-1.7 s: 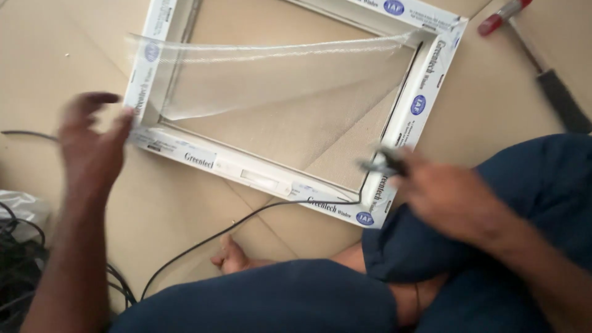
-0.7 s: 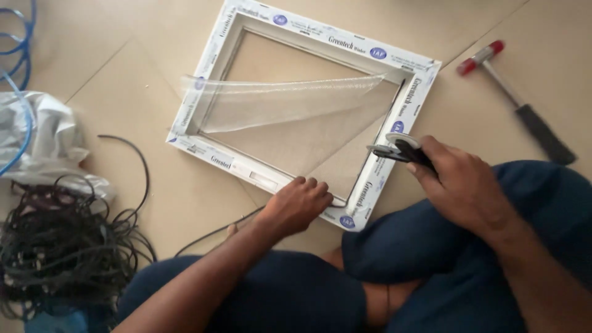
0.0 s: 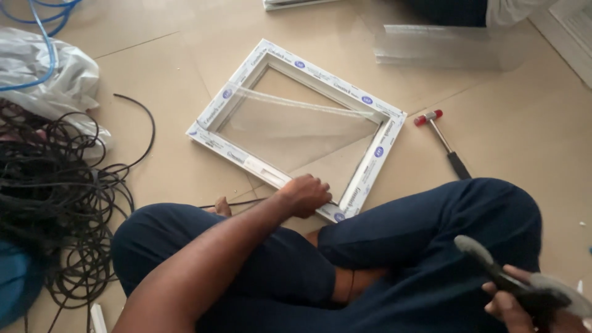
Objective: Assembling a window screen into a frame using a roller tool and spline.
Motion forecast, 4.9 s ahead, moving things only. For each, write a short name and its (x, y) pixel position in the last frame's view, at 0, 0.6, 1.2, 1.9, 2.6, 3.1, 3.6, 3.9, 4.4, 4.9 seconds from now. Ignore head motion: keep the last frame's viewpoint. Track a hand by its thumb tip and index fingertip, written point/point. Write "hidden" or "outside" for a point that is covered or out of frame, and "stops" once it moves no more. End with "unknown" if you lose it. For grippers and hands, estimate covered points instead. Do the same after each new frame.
black two-wheel spline roller: (523, 287) (359, 150) (358, 172) (323, 201) (316, 203) (326, 200) (324, 203) (318, 199) stops
black rubber spline cord: (242, 203) (219, 208) (220, 204) (213, 203) (218, 199) (237, 191) hidden hidden hidden hidden
left hand: (314, 208)/(319, 199) (317, 200)/(316, 200) (302, 193)/(303, 191) (295, 190)/(295, 187) (295, 192)/(293, 185) (292, 187)/(292, 185) (290, 189)/(291, 186) (289, 189)/(291, 185) (290, 187)/(292, 184) (294, 189)/(292, 189)
right hand: (505, 290)/(510, 270) (354, 161)/(361, 162) (352, 166)/(351, 168) (329, 212)/(335, 195) (325, 211)/(329, 199) (326, 210)/(332, 194) (322, 212)/(333, 196) (317, 208)/(329, 194) (317, 205)/(327, 194) (319, 202)/(320, 187)

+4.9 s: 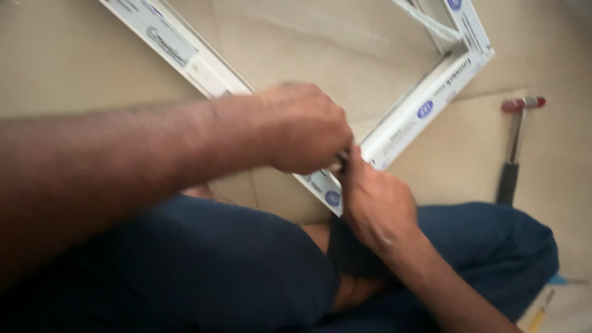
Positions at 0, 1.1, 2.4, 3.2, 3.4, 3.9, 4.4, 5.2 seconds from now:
black rubber spline cord: hidden (176, 97) (173, 97) hidden hidden hidden hidden (212, 93)
left hand: (321, 161)/(315, 154) (315, 146)/(317, 136) (314, 155)/(316, 137) (309, 140)/(310, 131) (308, 142)/(310, 132) (307, 145)/(308, 134) stops
right hand: (347, 176)/(353, 149) (357, 175)/(364, 156) (348, 182)/(371, 157) (351, 187)/(359, 171) (349, 182)/(360, 173) (346, 184)/(356, 173) (351, 187)/(370, 168) (343, 187)/(358, 161)

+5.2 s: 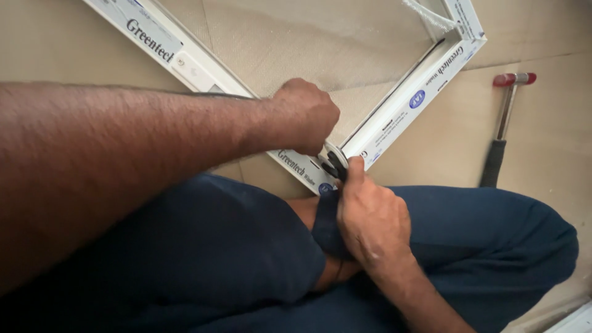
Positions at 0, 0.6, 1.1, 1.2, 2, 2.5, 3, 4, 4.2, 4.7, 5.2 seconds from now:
black two-wheel spline roller: (337, 165) (380, 147) (348, 163) (347, 161) (337, 162) (338, 164) (343, 159) (327, 155) (327, 146) (323, 142) (328, 150)
black rubber spline cord: (213, 94) (187, 97) (190, 94) (193, 93) (210, 91) (209, 95) (214, 91) (202, 88) hidden hidden hidden
left hand: (307, 148)/(308, 133) (306, 144)/(307, 133) (310, 146)/(310, 132) (310, 146)/(311, 131) (310, 144)/(311, 128) (308, 140)/(311, 129) (305, 144)/(308, 127) (300, 136)/(302, 124) (298, 136)/(301, 123) (294, 129)/(294, 120) (319, 149)/(315, 144)
right hand: (345, 187)/(360, 160) (382, 171)/(392, 132) (355, 181)/(366, 163) (353, 181)/(364, 162) (341, 182)/(363, 154) (341, 186)/(361, 157) (339, 177)/(364, 153) (334, 174)/(350, 157) (338, 174)/(350, 151) (339, 169)/(348, 144) (335, 165)/(348, 134)

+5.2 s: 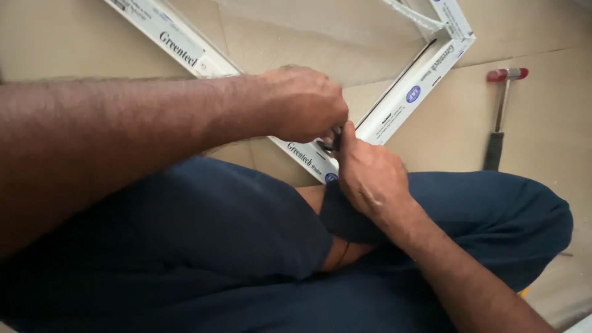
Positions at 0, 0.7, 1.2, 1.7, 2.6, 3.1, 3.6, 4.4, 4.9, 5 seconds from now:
black two-wheel spline roller: (335, 141) (333, 157) (331, 163) (360, 154) (354, 150) (350, 150) (377, 146) (353, 149) (351, 148) (349, 145)
black rubber spline cord: hidden (166, 90) (160, 99) (178, 85) (199, 90) (197, 89) (193, 88) stops
left hand: (327, 136)/(323, 132) (316, 151)/(315, 151) (321, 158)/(312, 149) (321, 138)/(309, 126) (319, 130)/(320, 125) stops
right hand: (342, 154)/(353, 125) (339, 169)/(345, 148) (345, 176)/(350, 155) (361, 171)/(380, 153) (356, 168)/(373, 156) (353, 168)/(368, 150) (365, 162)/(392, 138) (354, 167)/(374, 151) (351, 165)/(370, 150) (351, 164)/(370, 150)

